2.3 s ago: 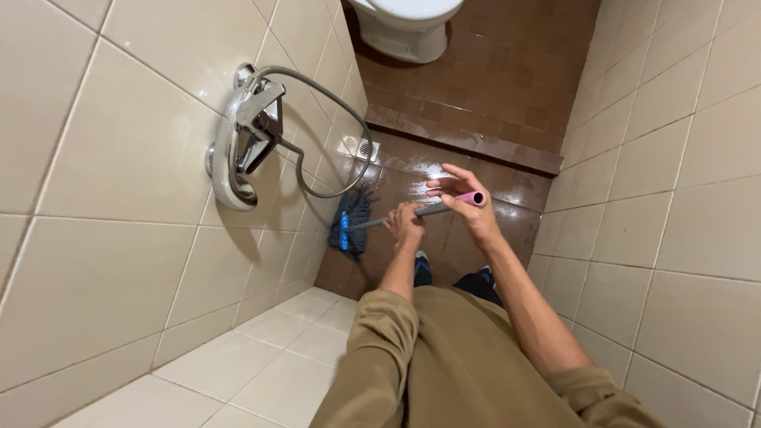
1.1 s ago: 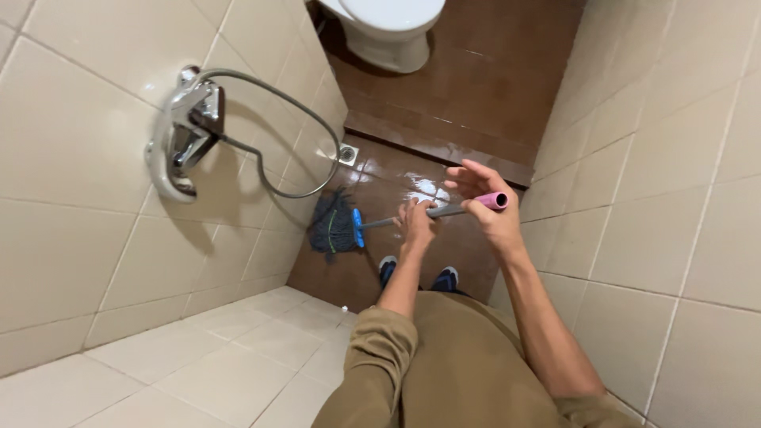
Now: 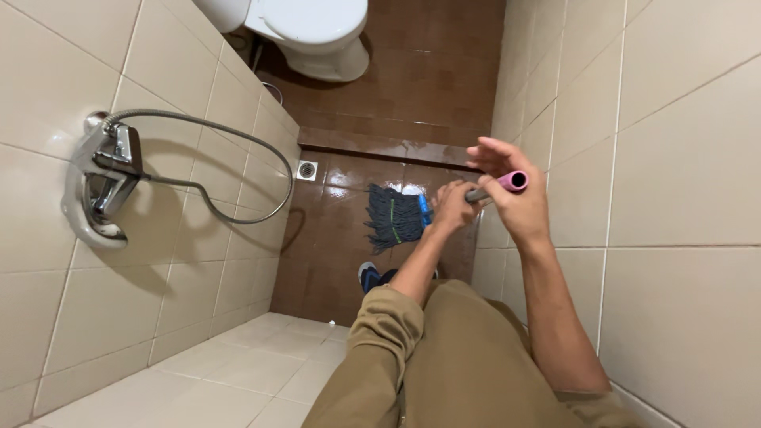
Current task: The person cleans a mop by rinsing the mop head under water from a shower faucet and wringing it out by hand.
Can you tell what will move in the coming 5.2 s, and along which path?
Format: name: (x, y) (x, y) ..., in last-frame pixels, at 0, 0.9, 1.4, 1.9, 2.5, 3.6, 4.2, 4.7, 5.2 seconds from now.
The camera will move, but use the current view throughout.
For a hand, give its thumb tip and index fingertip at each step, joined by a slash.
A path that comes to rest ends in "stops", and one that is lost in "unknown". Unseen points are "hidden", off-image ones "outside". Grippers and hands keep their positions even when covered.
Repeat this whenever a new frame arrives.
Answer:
blue string mop with grey handle: (426, 209) (431, 209) (419, 209) (410, 209) (343, 209) (251, 212) (238, 215) (237, 217) (247, 216)
left hand: (485, 202)/(481, 188) (476, 197)/(483, 182) (468, 200)/(477, 188) (462, 207)/(474, 192) (401, 210)/(406, 194) (308, 191)/(311, 181) (293, 187)/(297, 177) (292, 189)/(296, 182) (304, 193)/(306, 185)
right hand: (484, 180)/(481, 141) (484, 184)/(483, 144) (486, 176)/(490, 146) (489, 179)/(498, 150) (416, 189)/(426, 141) (285, 172)/(282, 126) (261, 166)/(252, 121) (261, 169)/(250, 127) (277, 174)/(270, 134)

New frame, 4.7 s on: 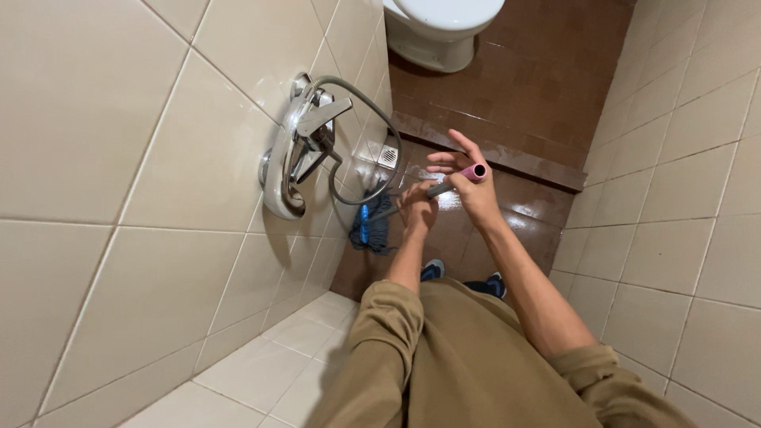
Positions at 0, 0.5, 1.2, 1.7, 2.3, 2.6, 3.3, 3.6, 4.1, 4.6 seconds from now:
blue string mop with grey handle: (385, 214) (394, 215) (447, 221) (541, 236) (635, 252) (643, 251) (618, 248) (618, 247) (578, 242) (502, 226)
left hand: (432, 193)/(435, 185) (440, 199)/(443, 191) (491, 220)/(490, 211) (587, 221)/(580, 219) (669, 253)/(657, 241) (682, 256)/(664, 251) (641, 250)/(655, 236) (645, 252)/(659, 241) (608, 245)/(624, 231) (538, 233)/(548, 217)
right hand: (452, 178)/(451, 131) (464, 186)/(467, 141) (554, 222)/(557, 173) (684, 245)/(694, 183) (760, 269)/outside (738, 256)/(749, 218) (759, 252)/outside outside (730, 243)/(754, 205) (627, 220)/(647, 178)

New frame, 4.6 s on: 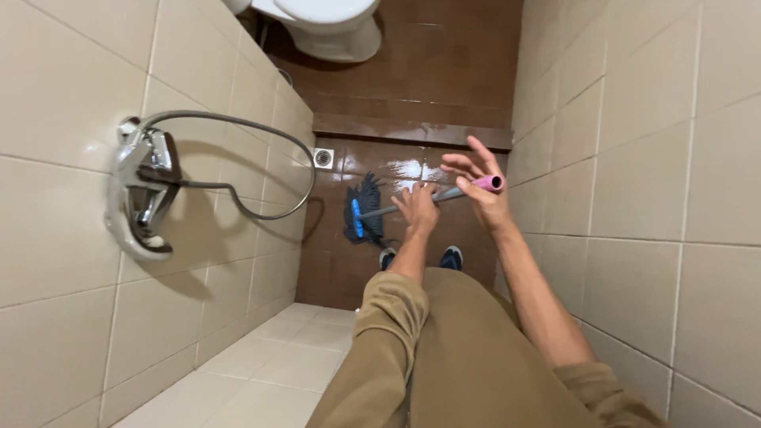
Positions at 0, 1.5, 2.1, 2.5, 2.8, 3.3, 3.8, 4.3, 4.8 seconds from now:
blue string mop with grey handle: (380, 212) (310, 237) (312, 234) (311, 238) (311, 238) (313, 237) (323, 237) (378, 225) (454, 214)
left hand: (431, 207)/(437, 190) (364, 217)/(364, 206) (367, 219)/(366, 207) (363, 218)/(365, 208) (364, 217)/(366, 209) (366, 217)/(368, 209) (374, 216)/(373, 209) (435, 200)/(431, 191) (503, 190)/(503, 183)
right hand: (458, 182)/(470, 139) (352, 205)/(351, 165) (354, 209)/(353, 168) (352, 209)/(350, 169) (353, 209)/(351, 169) (358, 210)/(355, 171) (379, 210)/(373, 174) (450, 189)/(450, 147) (548, 186)/(556, 133)

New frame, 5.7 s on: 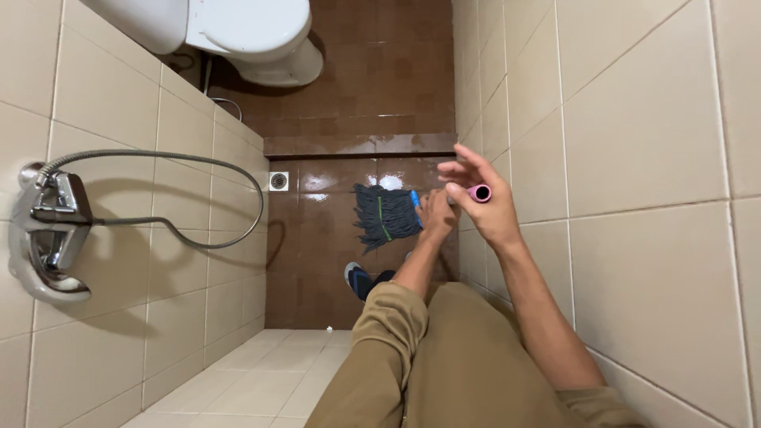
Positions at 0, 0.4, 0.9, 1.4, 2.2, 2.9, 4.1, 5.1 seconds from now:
blue string mop with grey handle: (417, 208) (419, 208) (399, 216) (374, 223) (297, 241) (245, 252) (254, 256) (333, 229)
left hand: (459, 196)/(450, 188) (464, 203)/(469, 186) (450, 207)/(458, 195) (430, 219)/(433, 200) (353, 224)/(357, 214) (306, 224)/(306, 214) (313, 228)/(311, 220) (390, 196)/(391, 186)
right hand: (450, 187)/(457, 147) (479, 180)/(485, 136) (483, 192)/(488, 145) (461, 201)/(464, 148) (361, 212)/(352, 167) (285, 212)/(268, 169) (298, 221)/(279, 183) (391, 191)/(365, 139)

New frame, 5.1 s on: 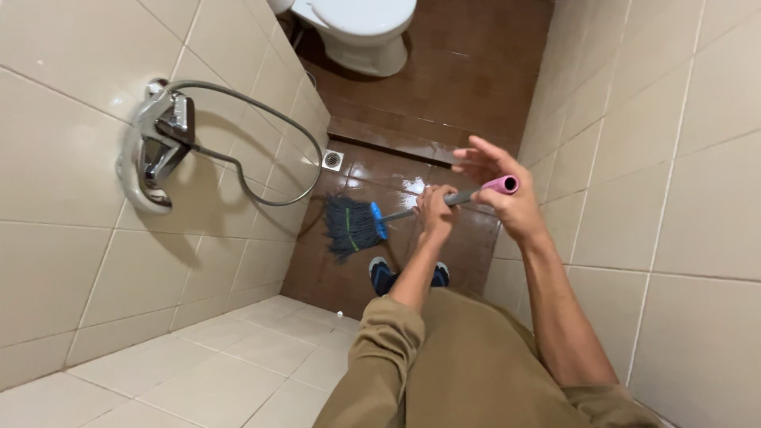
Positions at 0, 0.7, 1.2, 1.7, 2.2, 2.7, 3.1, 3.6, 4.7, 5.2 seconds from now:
blue string mop with grey handle: (398, 215) (482, 218) (479, 213) (466, 218) (455, 213) (405, 205) (342, 207) (301, 210) (288, 220) (287, 222)
left hand: (454, 201)/(457, 192) (525, 209)/(528, 205) (520, 211)/(531, 197) (503, 230)/(514, 219) (501, 228)/(510, 216) (454, 221)/(461, 208) (391, 208)/(398, 201) (355, 204)/(355, 194) (345, 208)/(342, 192) (344, 211)/(342, 194)
right hand: (481, 195)/(472, 138) (546, 210)/(537, 157) (567, 184)/(575, 152) (559, 211)/(587, 166) (551, 210)/(585, 160) (494, 195)/(513, 151) (410, 182)/(416, 147) (343, 174)/(346, 139) (324, 184)/(324, 149) (322, 187)/(323, 152)

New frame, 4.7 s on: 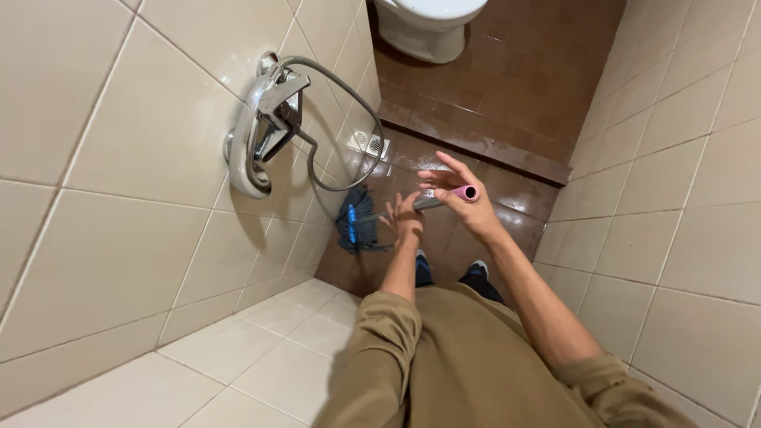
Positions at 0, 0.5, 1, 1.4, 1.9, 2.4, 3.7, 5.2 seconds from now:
blue string mop with grey handle: (370, 219) (370, 221) (374, 221) (380, 224) (413, 225) (483, 223) (626, 255) (523, 220)
left hand: (419, 209)/(417, 191) (419, 212)/(417, 194) (421, 212)/(418, 196) (426, 218)/(420, 200) (462, 212)/(459, 198) (528, 211)/(530, 206) (651, 269)/(662, 259) (555, 244)/(570, 227)
right hand: (437, 193)/(438, 154) (436, 197)/(438, 157) (441, 203)/(443, 162) (456, 215)/(452, 171) (513, 212)/(514, 159) (600, 223)/(610, 162) (758, 274)/outside (667, 235)/(702, 199)

